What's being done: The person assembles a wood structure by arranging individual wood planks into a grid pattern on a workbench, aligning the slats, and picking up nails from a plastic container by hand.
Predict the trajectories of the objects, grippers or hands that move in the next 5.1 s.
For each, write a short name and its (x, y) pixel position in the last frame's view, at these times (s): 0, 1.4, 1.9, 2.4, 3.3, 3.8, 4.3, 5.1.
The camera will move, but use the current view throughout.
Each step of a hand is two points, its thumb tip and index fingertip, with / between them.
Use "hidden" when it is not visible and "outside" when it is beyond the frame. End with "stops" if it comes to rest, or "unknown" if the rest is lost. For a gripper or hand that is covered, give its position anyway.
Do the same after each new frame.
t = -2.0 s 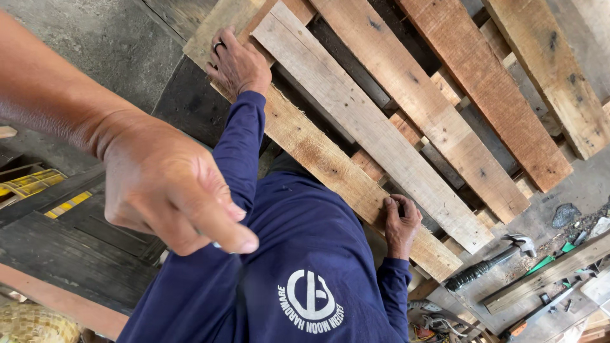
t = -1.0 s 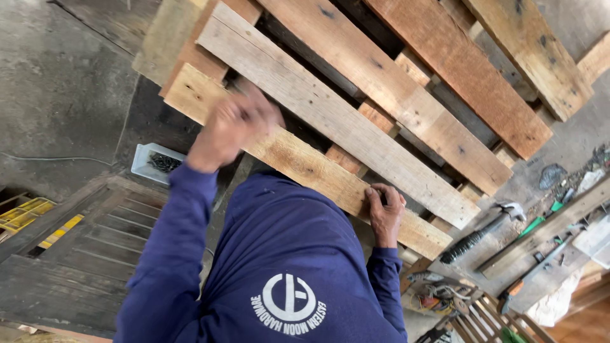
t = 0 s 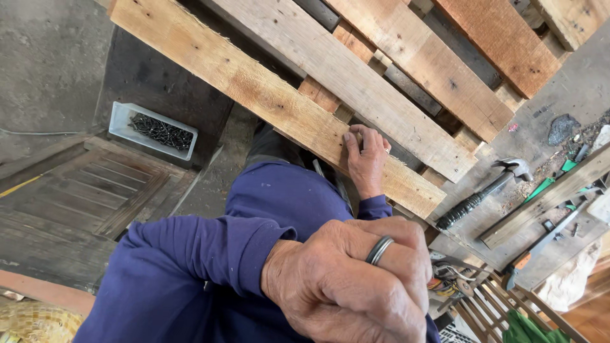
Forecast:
yellowish rough-edged wood plank: (294, 114) (272, 107) (274, 109) (293, 113) (279, 110) (272, 115) (296, 95) (329, 99)
left hand: (391, 336)/(404, 333) (130, 15)/(110, 8) (130, 20)/(108, 7) (119, 0)/outside (169, 42)/(123, 21) (104, 26)/(97, 18) unknown
right hand: (346, 135)/(352, 130) (346, 133)/(349, 134) (344, 133)/(347, 133) (346, 136)/(351, 135) (345, 136)/(348, 135) (337, 132)/(342, 130) (404, 187)/(410, 186) (401, 184)/(404, 171)

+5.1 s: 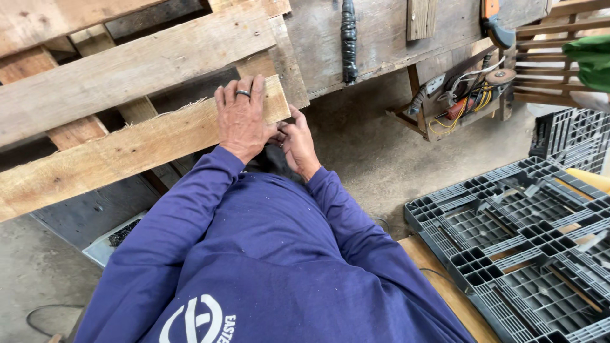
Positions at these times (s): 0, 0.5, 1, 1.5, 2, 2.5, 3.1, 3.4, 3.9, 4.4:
yellowish rough-edged wood plank: (100, 160) (98, 153) (95, 157) (96, 156) (93, 160) (88, 162) (96, 162) (98, 143) (69, 128) (56, 123)
left hand: (275, 127)/(259, 76) (271, 127)/(260, 76) (269, 128)/(258, 79) (277, 126)/(262, 80) (272, 123)/(258, 77) (276, 129)/(260, 77) (259, 139)/(234, 98) (177, 142)/(148, 135) (60, 144)/(79, 153) (58, 132)/(77, 142)
right hand: (285, 123)/(282, 108) (295, 104)/(259, 116) (286, 105)/(256, 106) (290, 105)/(260, 103) (283, 122)/(284, 114) (287, 118)/(286, 113) (295, 119)/(298, 116) (257, 133)/(257, 118) (145, 144)/(128, 134) (141, 145)/(125, 136)

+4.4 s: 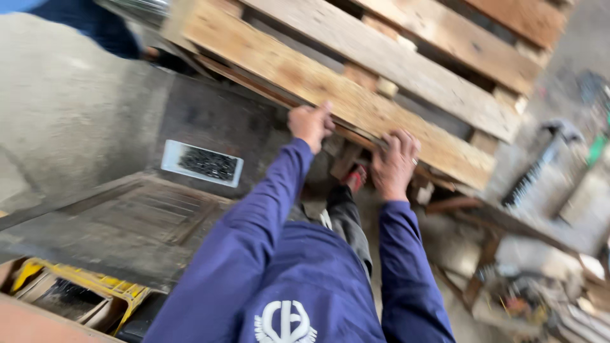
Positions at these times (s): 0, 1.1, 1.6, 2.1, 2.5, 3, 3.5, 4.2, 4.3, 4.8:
yellowish rough-edged wood plank: (343, 98) (348, 107) (348, 110) (353, 115) (342, 107) (346, 116) (372, 96) (370, 90) stops
left hand: (329, 101)/(325, 114) (240, 88)/(221, 87) (214, 64)/(194, 60) (274, 81)/(245, 69) (369, 138)/(378, 122) (409, 162)/(400, 135) (474, 169)/(481, 160) (416, 208)/(414, 203) (405, 205)/(403, 202) (359, 174)/(356, 171)
right hand: (376, 148)/(384, 137) (372, 152)/(383, 140) (367, 148)/(388, 144) (371, 150)/(394, 148) (388, 154)/(402, 144) (428, 185)/(452, 165) (448, 230)/(443, 224) (414, 208)/(411, 204) (411, 205)/(408, 204) (362, 169)/(355, 164)

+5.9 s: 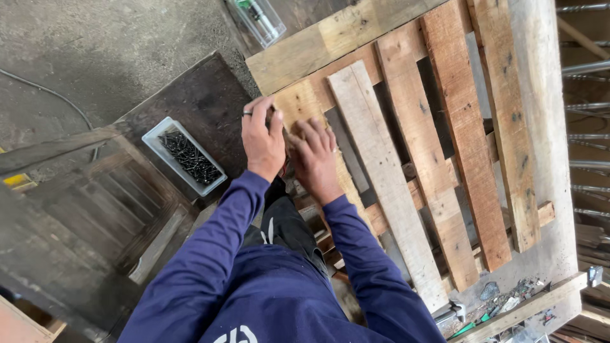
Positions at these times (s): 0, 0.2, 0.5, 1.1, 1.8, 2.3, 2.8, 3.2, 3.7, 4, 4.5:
yellowish rough-edged wood plank: (351, 205) (354, 178) (346, 167) (329, 195) (310, 194) (296, 194) (295, 184) (302, 184) (300, 154) (271, 93) (289, 157)
left hand: (280, 114)/(273, 100) (286, 77)/(280, 71) (282, 70)/(276, 68) (279, 71)/(275, 72) (285, 85)/(285, 83) (267, 84)/(252, 72) (266, 79)/(249, 61) (271, 85)/(259, 64) (276, 90)/(265, 68) (268, 79)/(259, 58) (263, 77)/(254, 54)
right hand: (290, 151)/(290, 135) (286, 140)/(287, 123) (282, 136)/(281, 121) (275, 141)/(274, 125) (292, 105)/(290, 81) (277, 86)/(279, 61) (277, 74)/(287, 48) (281, 80)/(285, 56) (285, 83)/(287, 59) (280, 74)/(283, 50) (270, 71)/(274, 47)

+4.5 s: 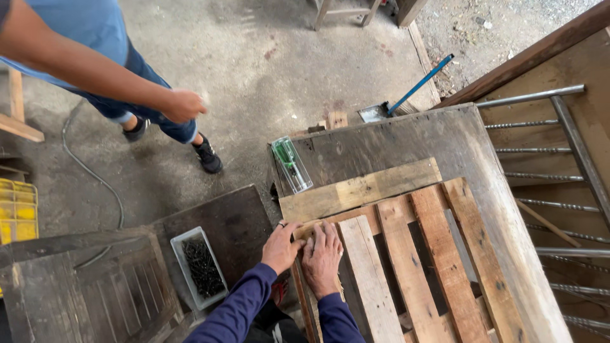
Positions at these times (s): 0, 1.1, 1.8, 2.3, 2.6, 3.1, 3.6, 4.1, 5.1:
yellowish rough-edged wood plank: (314, 314) (282, 284) (279, 254) (274, 253) (274, 254) (272, 254) (272, 254) (273, 256) (276, 248)
handful of dark nails: hidden hidden hidden (167, 193) (172, 197) (173, 205) (181, 205) (177, 204) (174, 204)
left hand: (303, 242)/(300, 224) (193, 221)/(185, 217) (181, 207)/(166, 197) (180, 202)/(173, 195) (179, 201)/(175, 195) (178, 203)/(174, 195) (174, 199)/(177, 197) (173, 189)/(174, 199) (167, 191)/(173, 199)
right hand: (310, 240)/(317, 225) (287, 214)/(287, 204) (290, 214)/(289, 205) (289, 212)/(289, 204) (289, 211)/(289, 204) (290, 210)/(290, 203) stops

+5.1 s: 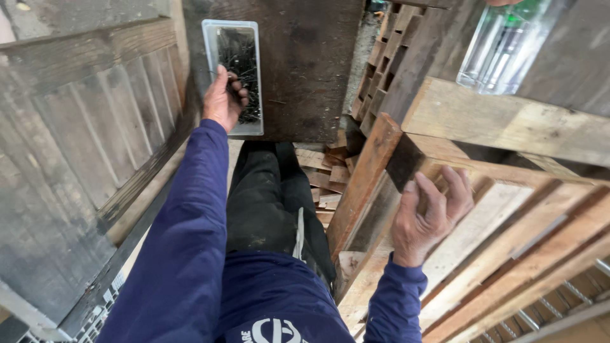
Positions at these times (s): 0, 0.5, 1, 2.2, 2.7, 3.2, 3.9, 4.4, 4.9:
yellowish rough-edged wood plank: (372, 272) (391, 291) (395, 289) (396, 270) (407, 271) (408, 292) (396, 294) (402, 289) (396, 292)
handful of dark nails: (232, 90) (213, 129) (225, 130) hidden (285, 129) (332, 144) (430, 175) (422, 166) hidden
left hand: (218, 69)/(229, 80) (187, 113)/(204, 118) (209, 115)/(215, 111) (251, 111)/(261, 125) (278, 120)/(284, 123) (336, 130)/(343, 128) (451, 177)/(444, 176) (442, 160)/(435, 155) (447, 162)/(448, 155)
right hand: (409, 185)/(413, 179) (399, 195)/(403, 187) (399, 198)/(402, 190) (403, 185)/(408, 179) (399, 187)/(405, 178) (402, 195)/(406, 186) (436, 207)/(454, 186) (454, 199)/(465, 182) (442, 202)/(448, 187)

